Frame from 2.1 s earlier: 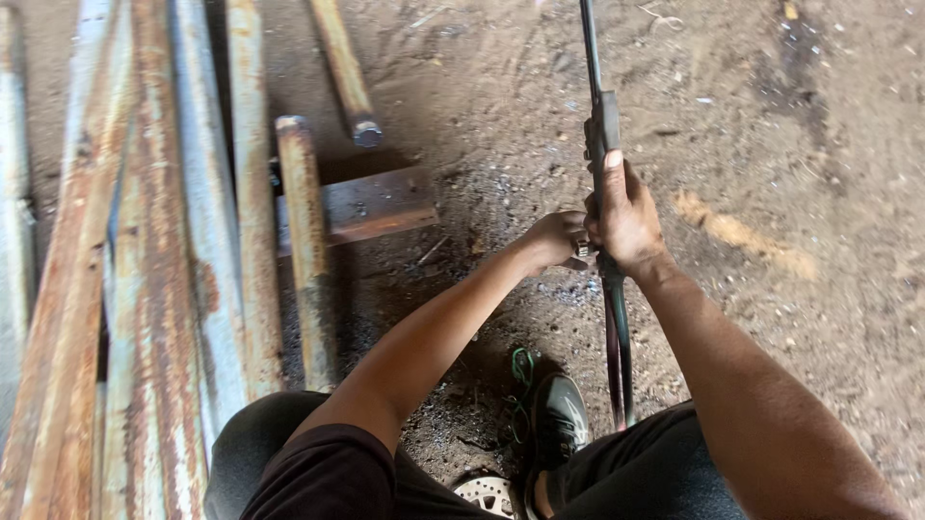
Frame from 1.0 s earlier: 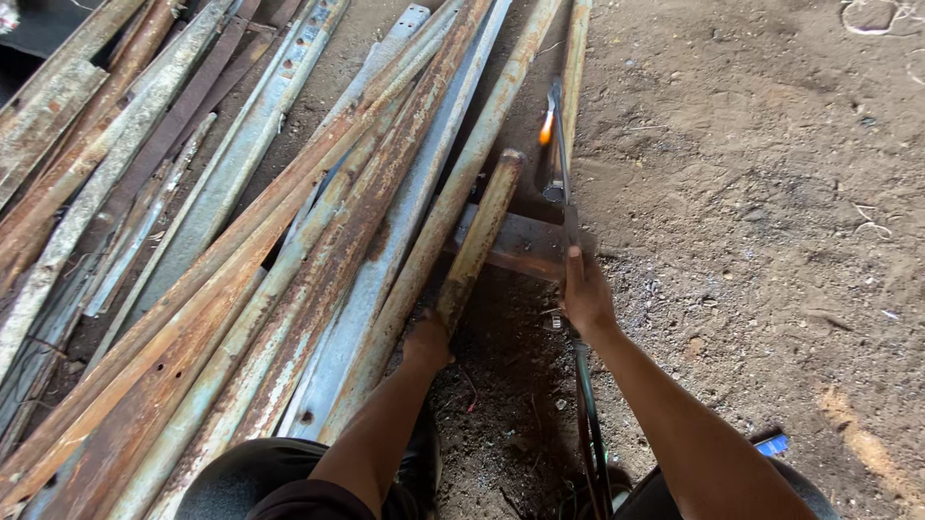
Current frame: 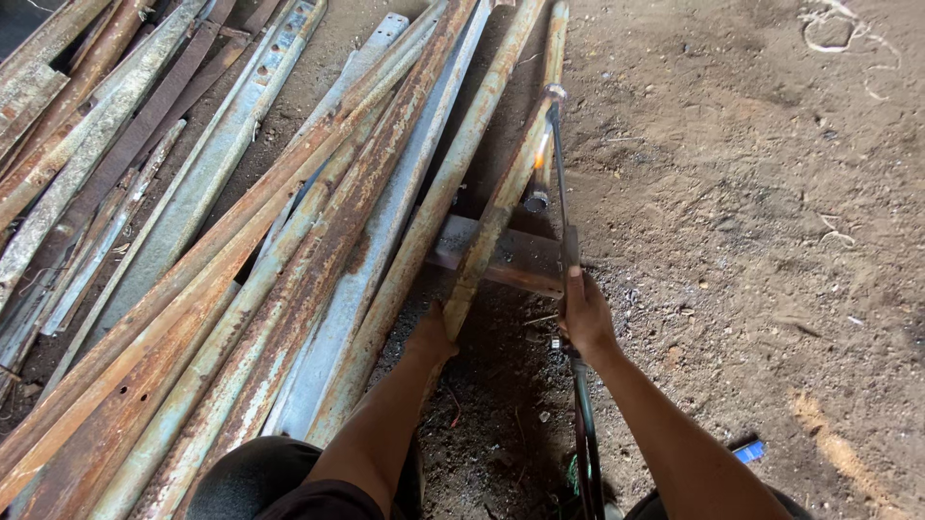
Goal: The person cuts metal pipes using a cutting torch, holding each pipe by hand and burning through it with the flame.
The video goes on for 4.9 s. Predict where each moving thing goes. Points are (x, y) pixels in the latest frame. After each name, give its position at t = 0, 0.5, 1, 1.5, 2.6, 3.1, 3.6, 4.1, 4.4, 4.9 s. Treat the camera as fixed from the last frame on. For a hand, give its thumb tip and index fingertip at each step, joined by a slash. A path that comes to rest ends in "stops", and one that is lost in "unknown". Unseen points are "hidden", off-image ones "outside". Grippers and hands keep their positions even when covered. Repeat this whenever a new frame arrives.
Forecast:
gas cutting torch: (569, 247) (579, 237) (632, 211) (642, 212) (701, 203) (698, 207) (685, 221) (657, 235) (654, 237) (646, 238)
long rusty metal pipe: (471, 272) (479, 262) (498, 252) stops
left hand: (457, 353)/(430, 301) (487, 289)/(467, 251) (604, 224)/(618, 244) (610, 226)/(625, 250) (644, 314)/(638, 321) (639, 317)/(634, 323) (642, 276)/(646, 272) (628, 244)/(644, 263) stops
right hand: (575, 272)/(563, 280) (590, 261)/(563, 279) (658, 254)/(604, 275) (670, 254)/(611, 272) (714, 242)/(668, 252) (707, 246)/(671, 244) (697, 260)/(658, 265) (666, 283)/(633, 289) (666, 282)/(628, 288) (657, 279)/(623, 284)

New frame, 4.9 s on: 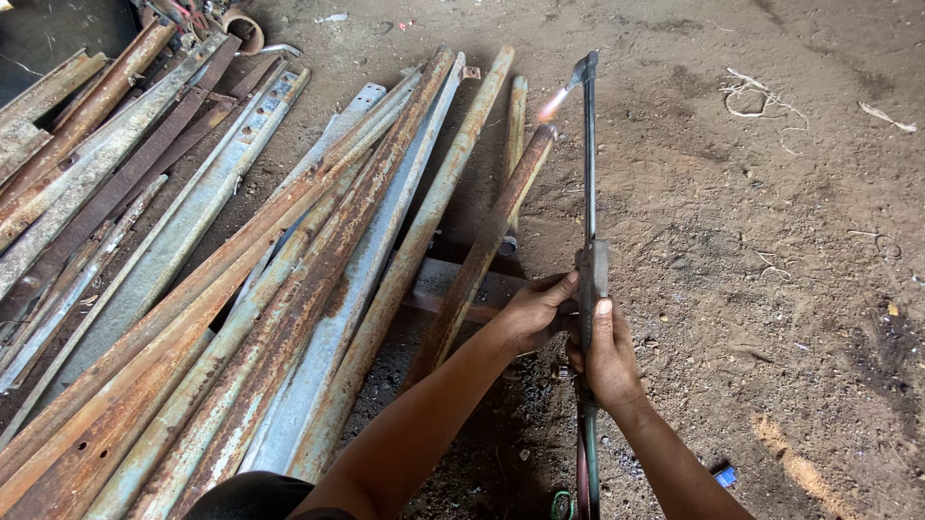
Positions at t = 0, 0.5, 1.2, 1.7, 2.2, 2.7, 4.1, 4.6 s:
gas cutting torch: (593, 266) (574, 284) (559, 281) (548, 280) (547, 280) (547, 284) (534, 306) (535, 303)
long rusty metal pipe: (468, 279) (468, 279) (465, 303) (461, 305) (432, 313) (389, 328) (388, 324) (401, 304)
left hand: (573, 272)/(590, 288) (555, 299)/(570, 296) (440, 421)/(406, 363) (426, 419)/(403, 361) (422, 344)/(413, 309) (417, 335)/(400, 299) (421, 323)/(394, 288) (427, 309)/(397, 284)
right hand: (604, 300)/(577, 308) (587, 318)/(563, 330) (560, 311)/(549, 325) (551, 307)/(547, 304) (548, 307)/(539, 317) (549, 304)/(542, 317) (541, 317)/(538, 343) (542, 320)/(538, 331)

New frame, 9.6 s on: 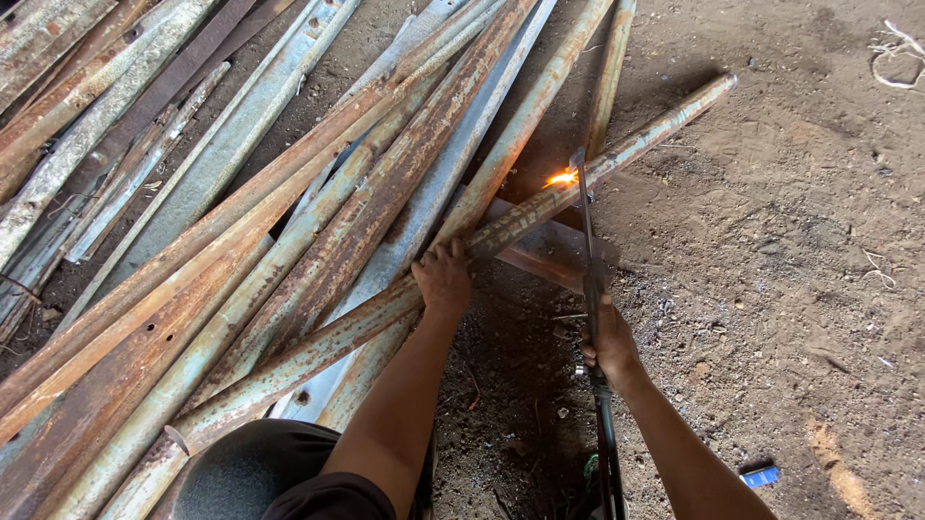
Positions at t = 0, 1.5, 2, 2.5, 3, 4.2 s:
right hand: (611, 297)/(581, 317) (611, 299)/(584, 319) (613, 301)/(587, 310) (612, 303)/(583, 318) (616, 305)/(590, 339) (616, 303)/(590, 337)

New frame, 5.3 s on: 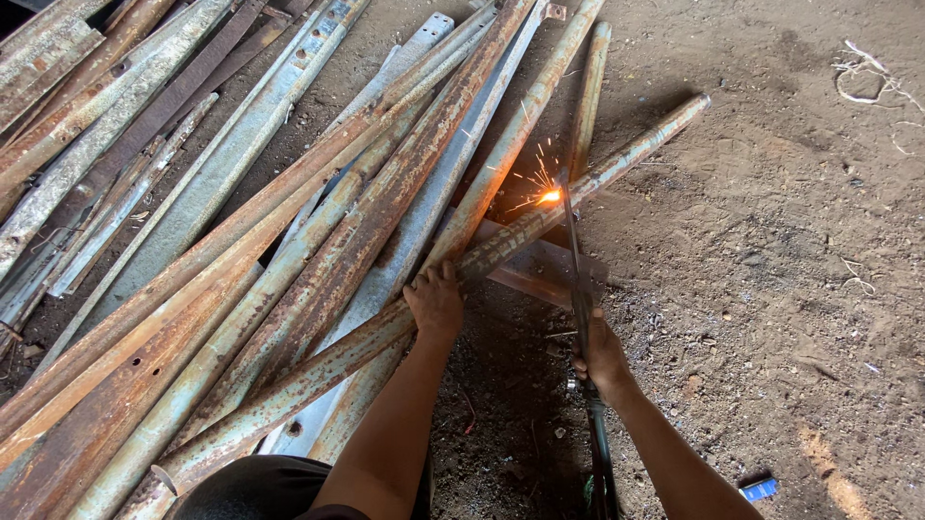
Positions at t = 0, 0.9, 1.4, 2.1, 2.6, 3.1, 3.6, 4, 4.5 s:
gas cutting torch: (581, 295) (580, 298) (580, 296) (596, 302) stops
right hand: (601, 308)/(576, 342) (601, 312)/(571, 340) (601, 311)/(571, 337) (614, 313)/(590, 342) (619, 312)/(593, 340) stops

